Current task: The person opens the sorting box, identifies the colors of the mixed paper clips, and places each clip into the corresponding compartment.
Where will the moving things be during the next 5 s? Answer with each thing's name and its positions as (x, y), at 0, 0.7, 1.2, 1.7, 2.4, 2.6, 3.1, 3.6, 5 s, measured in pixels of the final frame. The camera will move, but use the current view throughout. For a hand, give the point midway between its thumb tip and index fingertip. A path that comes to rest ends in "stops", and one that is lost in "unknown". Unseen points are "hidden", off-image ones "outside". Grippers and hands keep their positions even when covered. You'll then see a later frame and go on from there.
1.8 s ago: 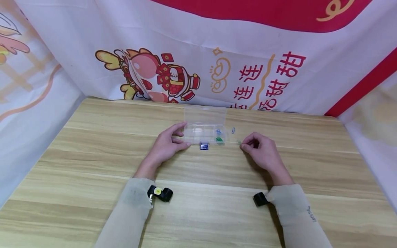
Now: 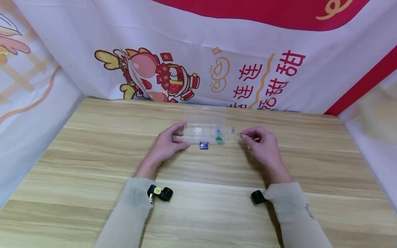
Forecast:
green paper clip: (239, 135) (223, 137) hidden hidden hidden hidden hidden hidden hidden
blue paper clip: (233, 130) (233, 130) (233, 130) (233, 130) (233, 130) (233, 130) (232, 130) (233, 131) (225, 128)
right hand: (239, 134) (223, 135) (223, 136) (241, 135) (237, 128) (233, 127) (232, 130) (233, 132) (227, 127)

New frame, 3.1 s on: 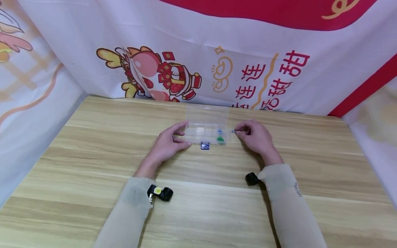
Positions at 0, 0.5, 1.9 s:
blue paper clip: (234, 131) (234, 132) (226, 128)

